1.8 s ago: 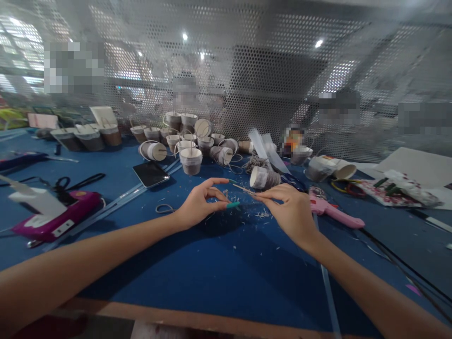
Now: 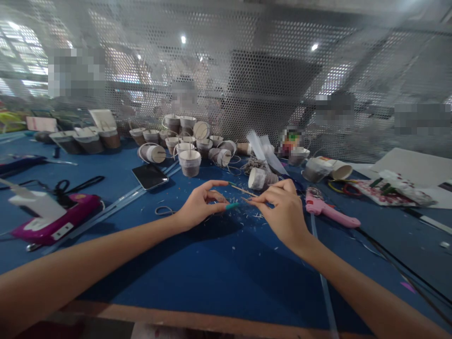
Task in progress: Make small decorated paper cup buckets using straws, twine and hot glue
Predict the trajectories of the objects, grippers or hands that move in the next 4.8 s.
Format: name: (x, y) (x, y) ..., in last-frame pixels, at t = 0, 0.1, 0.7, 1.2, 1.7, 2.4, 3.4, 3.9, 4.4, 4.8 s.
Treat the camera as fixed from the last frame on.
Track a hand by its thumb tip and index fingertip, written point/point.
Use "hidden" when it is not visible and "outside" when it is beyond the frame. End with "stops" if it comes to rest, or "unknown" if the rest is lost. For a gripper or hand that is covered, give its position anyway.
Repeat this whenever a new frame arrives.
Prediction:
left hand: (231, 206)/(228, 185) (231, 207)/(227, 185) (231, 206)/(228, 185) (232, 205)/(228, 186) (231, 201)/(226, 186) (226, 198)/(224, 182) (227, 197)/(222, 185) (222, 190)/(216, 179) (219, 189)/(215, 179) (218, 188)/(214, 178)
right hand: (251, 199)/(255, 207) (251, 198)/(256, 207) (250, 199)/(258, 210) (248, 199)/(258, 210) (246, 199)/(256, 214) (249, 202)/(243, 200) (249, 203)/(249, 204) (257, 202)/(258, 208) (253, 202)/(256, 203) (260, 203)/(256, 209)

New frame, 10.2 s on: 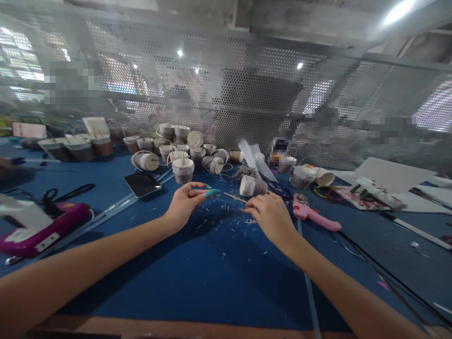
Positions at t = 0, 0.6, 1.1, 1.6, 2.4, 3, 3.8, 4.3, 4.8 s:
thin piece of twine: (227, 201) (228, 200) (228, 199) (225, 204) (227, 174) (222, 184) stops
left hand: (210, 194)/(203, 187) (208, 191)/(201, 185) (209, 190)/(201, 184) (215, 202)/(210, 193) (221, 172)/(217, 168) (223, 162)/(219, 156) stops
right hand: (246, 207)/(248, 211) (247, 210)/(249, 213) (248, 208)/(253, 212) (228, 213)/(225, 217) (233, 174)/(234, 178) (235, 169)/(236, 169) (235, 168)/(236, 170) (234, 168)/(233, 169) (234, 170)/(236, 171)

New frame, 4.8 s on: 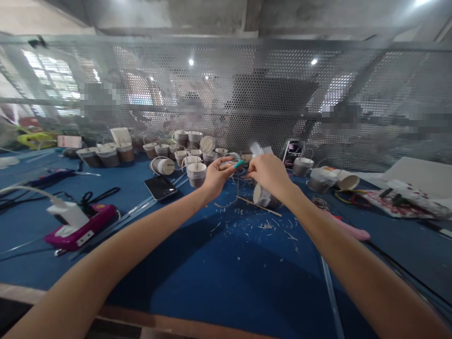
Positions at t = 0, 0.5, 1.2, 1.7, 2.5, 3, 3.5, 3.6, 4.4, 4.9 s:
thin piece of twine: (237, 186) (235, 185) (235, 184) (231, 183) (238, 174) stops

